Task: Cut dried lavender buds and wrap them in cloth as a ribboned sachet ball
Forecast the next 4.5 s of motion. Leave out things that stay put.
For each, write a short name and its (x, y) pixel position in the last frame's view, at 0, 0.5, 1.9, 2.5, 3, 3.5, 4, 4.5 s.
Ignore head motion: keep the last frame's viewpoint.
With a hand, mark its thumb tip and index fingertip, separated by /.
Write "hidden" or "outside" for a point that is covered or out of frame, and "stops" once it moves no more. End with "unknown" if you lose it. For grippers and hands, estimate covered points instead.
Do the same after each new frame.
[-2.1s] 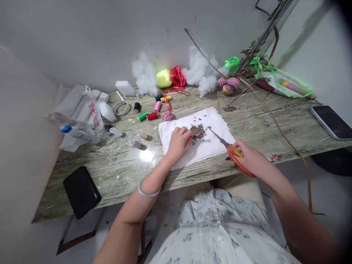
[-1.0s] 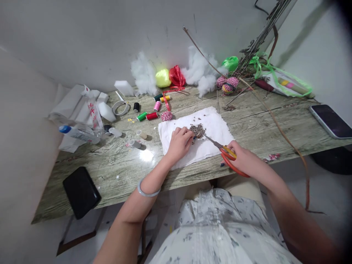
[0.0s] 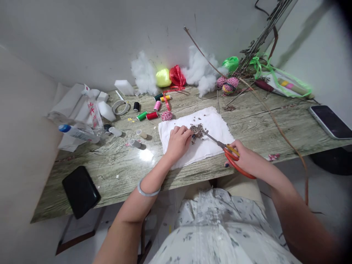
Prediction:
right hand: (224, 161)/(231, 151) (223, 154)/(231, 152) (222, 154)/(230, 152) (223, 160)/(228, 149) (221, 161)/(228, 150) (224, 154)/(232, 152) (224, 160)/(230, 150) (221, 155)/(229, 149)

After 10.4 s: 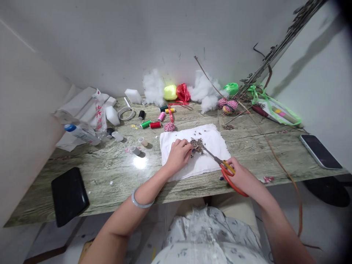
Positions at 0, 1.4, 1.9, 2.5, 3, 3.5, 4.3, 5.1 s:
scissors with red and yellow handles: (222, 164) (218, 162) (218, 163) (223, 161) (219, 160) (219, 160) (222, 156) (220, 157)
small clump of dried lavender: (195, 147) (194, 147) (194, 146) (186, 136) (196, 152) stops
left hand: (190, 151)/(193, 151) (192, 150)/(192, 153) (191, 150)/(192, 152) (183, 140)/(183, 144) (194, 154)/(195, 157) (195, 153)/(195, 158) (193, 151)/(190, 157) (193, 151)/(191, 159)
right hand: (222, 173)/(226, 168) (218, 169)/(222, 166) (217, 171)/(221, 166) (221, 169)/(225, 164) (220, 170)/(225, 158) (222, 170)/(228, 157) (225, 166)/(230, 151) (224, 166)/(228, 152)

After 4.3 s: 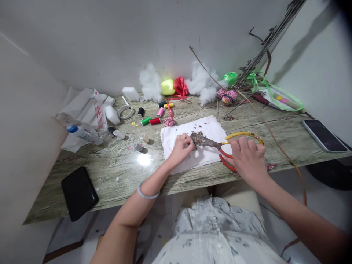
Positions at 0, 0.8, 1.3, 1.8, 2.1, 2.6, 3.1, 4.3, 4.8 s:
left hand: (193, 144)/(192, 150) (194, 144)/(192, 151) (193, 140)/(195, 143) (193, 142)/(195, 143) (193, 142)/(195, 142) (192, 142)/(194, 142) (192, 142)/(193, 142) (192, 142)/(191, 143) (191, 142)/(191, 144)
right hand: (227, 156)/(231, 141) (225, 155)/(228, 141) (227, 158)/(231, 148) (220, 159)/(226, 153) (220, 159)/(225, 155) (220, 163)/(225, 155) (220, 160)/(225, 157) (220, 160)/(226, 153) (221, 158)/(227, 154)

